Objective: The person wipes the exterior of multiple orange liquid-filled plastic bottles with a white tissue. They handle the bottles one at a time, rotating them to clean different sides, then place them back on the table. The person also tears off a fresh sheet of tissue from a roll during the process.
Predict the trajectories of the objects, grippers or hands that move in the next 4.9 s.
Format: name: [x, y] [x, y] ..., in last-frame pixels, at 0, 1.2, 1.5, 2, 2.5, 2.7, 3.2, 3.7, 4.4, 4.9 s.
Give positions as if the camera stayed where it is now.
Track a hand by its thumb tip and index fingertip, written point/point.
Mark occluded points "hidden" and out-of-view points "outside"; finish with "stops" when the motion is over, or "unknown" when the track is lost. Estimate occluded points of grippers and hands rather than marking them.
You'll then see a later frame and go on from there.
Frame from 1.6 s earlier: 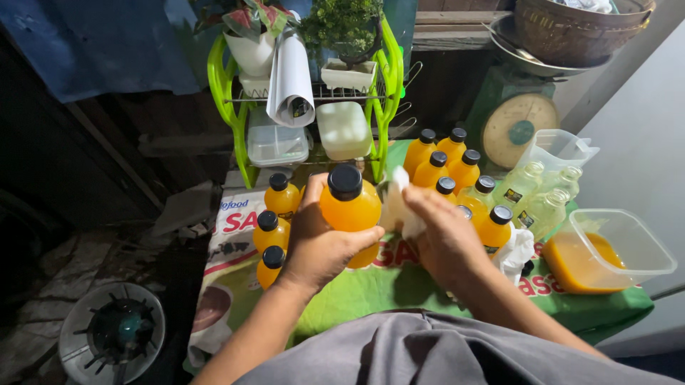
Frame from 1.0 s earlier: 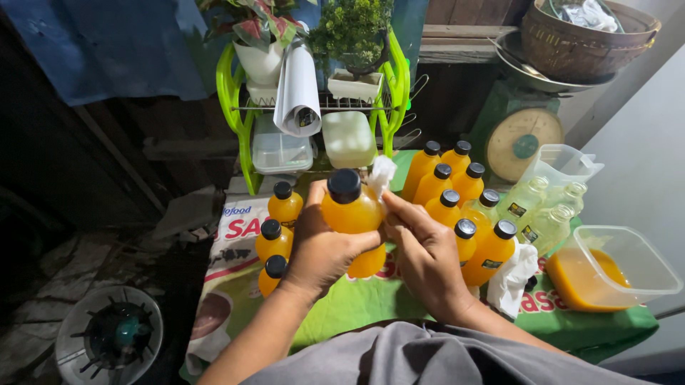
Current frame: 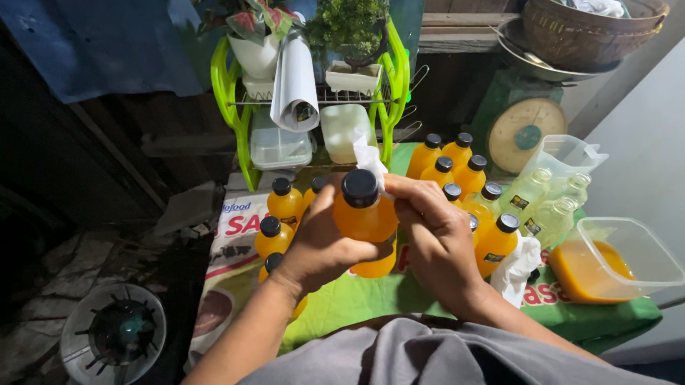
orange juice bottle with black cap: [366, 221] [366, 237] [374, 254] [387, 260] [388, 262] [387, 263] [386, 263] [395, 256] [389, 261] [386, 257]
crumpled white tissue: [371, 164] [385, 292] [419, 271] [431, 232] [403, 225] [411, 232] [400, 263] [401, 286] [368, 243] [374, 261]
left hand: [389, 243]/[372, 184] [389, 260]/[373, 207] [400, 267]/[381, 227] [404, 273]/[383, 239] [403, 270]/[385, 237] [403, 274]/[386, 242] [398, 275]/[381, 242] [400, 290]/[400, 278] [382, 258]/[369, 229] [402, 268]/[355, 252]
right hand: [402, 209]/[385, 188] [400, 246]/[382, 267] [449, 239]/[427, 254] [436, 234]/[424, 223] [402, 263]/[393, 238] [403, 265]/[402, 256] [402, 278]/[399, 272] [406, 275]/[398, 273] [393, 280]/[387, 230] [402, 272]/[388, 229]

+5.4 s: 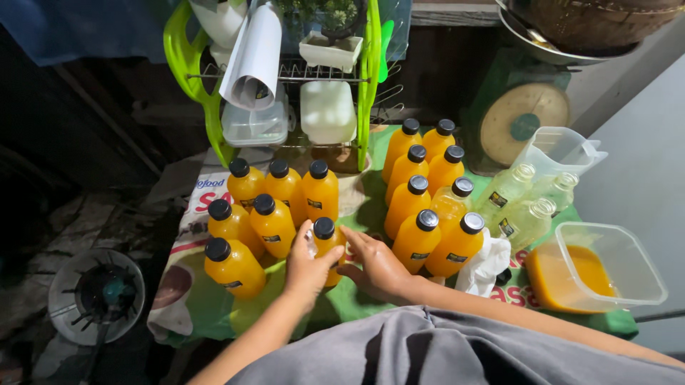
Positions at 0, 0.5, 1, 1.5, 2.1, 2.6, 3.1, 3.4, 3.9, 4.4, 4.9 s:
orange juice bottle with black cap: [327, 250] [327, 253] [330, 257] [327, 257] [326, 262] [323, 266] [337, 255] [332, 262] [330, 266] [332, 261] [337, 259]
crumpled white tissue: [310, 244] [311, 243] [311, 249] [311, 266] [315, 287] [315, 286] [311, 242] [327, 279] [320, 283] [321, 299] [316, 304]
left hand: [342, 248]/[314, 219] [344, 253]/[322, 238] [339, 255]/[307, 229] [343, 267]/[302, 232] [295, 239]/[324, 245] [306, 251]/[317, 253] [317, 242]/[315, 233] [306, 249]/[329, 261] [310, 240]/[322, 266] [324, 301]/[328, 286] [320, 279]/[319, 281]
right hand: [340, 272]/[340, 229] [333, 269]/[333, 229] [329, 272]/[344, 241] [341, 282]/[336, 230] [354, 285]/[337, 231] [328, 257]/[315, 230] [325, 245]/[345, 230] [325, 249]/[346, 236] [324, 251]/[346, 238] [328, 245]/[347, 230] [339, 241]/[350, 220]

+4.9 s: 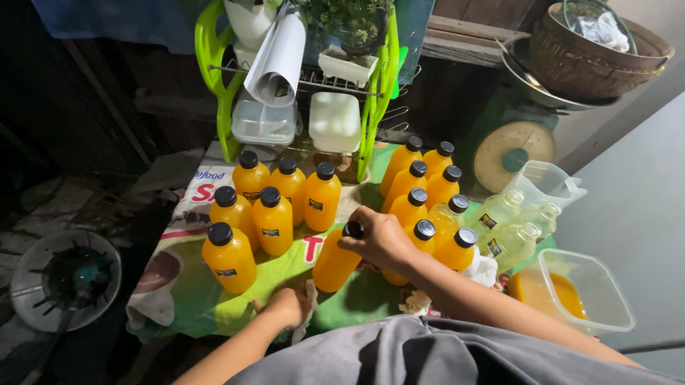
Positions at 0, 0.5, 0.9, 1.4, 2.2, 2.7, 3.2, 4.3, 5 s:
orange juice bottle with black cap: [337, 260] [347, 239] [357, 219] [366, 178] [364, 170] [363, 171] [367, 170] [353, 153] [353, 153]
crumpled white tissue: [306, 307] [305, 286] [321, 258] [329, 245] [330, 245] [331, 249] [331, 248] [353, 103] [370, 77]
left hand: [314, 282]/[310, 285] [305, 266]/[309, 279] [321, 246]/[321, 252] [325, 234]/[324, 243] [327, 230]/[322, 239] [328, 235]/[321, 244] [327, 235]/[323, 244] [345, 119]/[347, 107] [360, 103]/[361, 85]
right hand: [341, 242]/[353, 225] [347, 220]/[357, 201] [357, 196]/[369, 190] [366, 150]/[391, 162] [365, 159]/[363, 141] [360, 148]/[375, 151] [364, 139]/[383, 143] [352, 150]/[370, 102] [363, 149]/[384, 85]

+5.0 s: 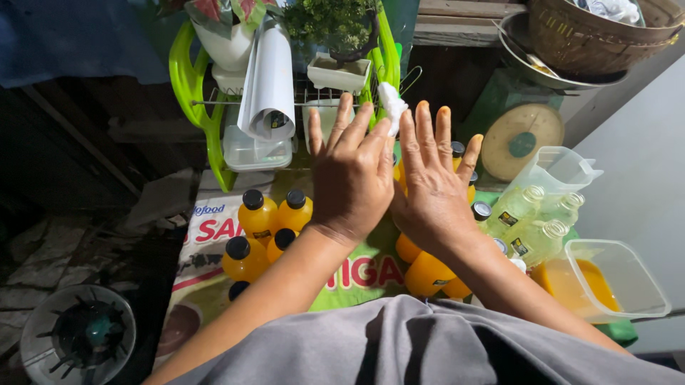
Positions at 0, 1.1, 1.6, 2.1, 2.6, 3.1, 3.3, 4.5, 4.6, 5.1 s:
orange juice bottle with black cap: hidden hidden hidden hidden hidden [336, 229] [334, 229] [399, 204] [403, 198] [413, 192]
crumpled white tissue: [392, 107] [361, 268] [361, 268] [361, 268] [361, 268] [363, 255] [364, 251] [468, 170] [469, 176] [461, 193]
left hand: [389, 142]/[386, 121] [401, 177]/[372, 110] [373, 195]/[343, 126] [364, 188]/[335, 122] [353, 208]/[343, 162] [337, 219]/[336, 197] [337, 215]/[339, 198] [427, 173]/[413, 148] [434, 166]/[418, 142] [466, 144]/[448, 122]
right hand: [391, 183]/[409, 114] [408, 196]/[435, 134] unknown

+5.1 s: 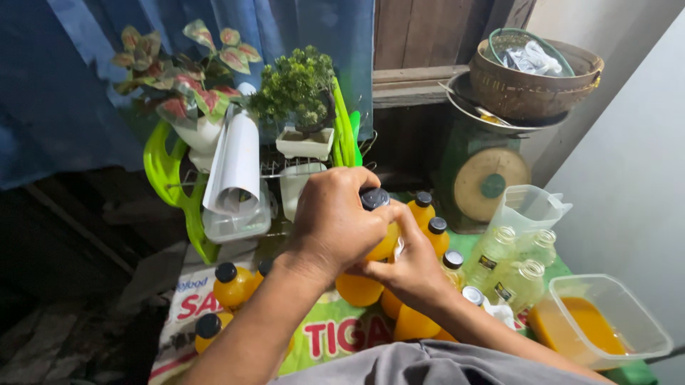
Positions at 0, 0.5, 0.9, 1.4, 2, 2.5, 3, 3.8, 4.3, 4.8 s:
orange juice bottle with black cap: [366, 249] [381, 232] [379, 236] [381, 256] [359, 235] [344, 214] [339, 223] [354, 242] [343, 223] [337, 213]
crumpled white tissue: [399, 248] [422, 222] [416, 214] [424, 196] [382, 210] [385, 276] [400, 230] [364, 190] [364, 230] [364, 264]
left hand: [395, 202]/[378, 183] [348, 205]/[375, 202] [365, 236]/[378, 199] [360, 225]/[374, 217] [333, 206]/[354, 195] [320, 186]/[343, 179] [315, 189]/[343, 188] [333, 204]/[352, 202] [316, 188]/[342, 188] [314, 181]/[336, 180]
right hand: [354, 265]/[369, 206] [370, 227]/[383, 189] [367, 217]/[388, 173] [390, 212]/[420, 160] [377, 230]/[384, 191] [380, 260]/[373, 233] [397, 229]/[400, 207] [358, 235]/[350, 203] [366, 282]/[351, 257] [374, 304]/[360, 290]

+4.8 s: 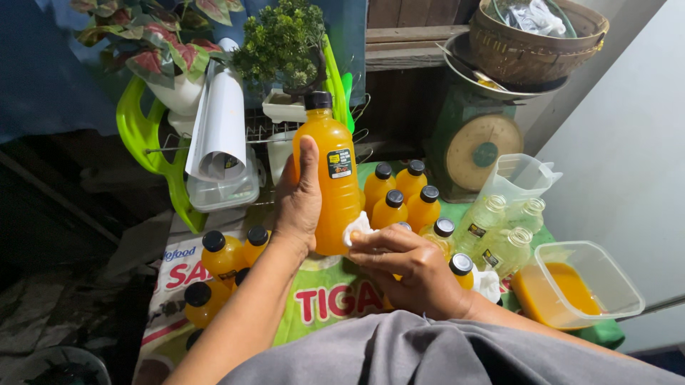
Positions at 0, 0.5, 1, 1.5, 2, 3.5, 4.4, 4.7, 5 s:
orange juice bottle with black cap: [330, 178] [340, 199] [349, 204] [344, 196] [340, 188] [327, 217] [323, 211] [326, 209] [326, 206]
crumpled white tissue: [358, 229] [381, 138] [379, 157] [382, 219] [359, 270] [375, 176] [365, 248] [372, 259] [381, 231]
left hand: [306, 143]/[328, 143] [319, 161]/[338, 158] [319, 169]/[351, 159] [318, 159]/[343, 156] [306, 152]/[341, 147] [346, 198]/[318, 174] [344, 190]/[313, 167] [348, 189]/[318, 165] [342, 186]/[316, 159]
right hand: [367, 267]/[352, 254] [384, 168]/[378, 137] [386, 150]/[363, 145] [384, 205]/[365, 196] [371, 228]/[345, 240] [385, 188]/[376, 169] [368, 231]/[350, 224] [369, 245]/[352, 244] [389, 220]/[373, 213]

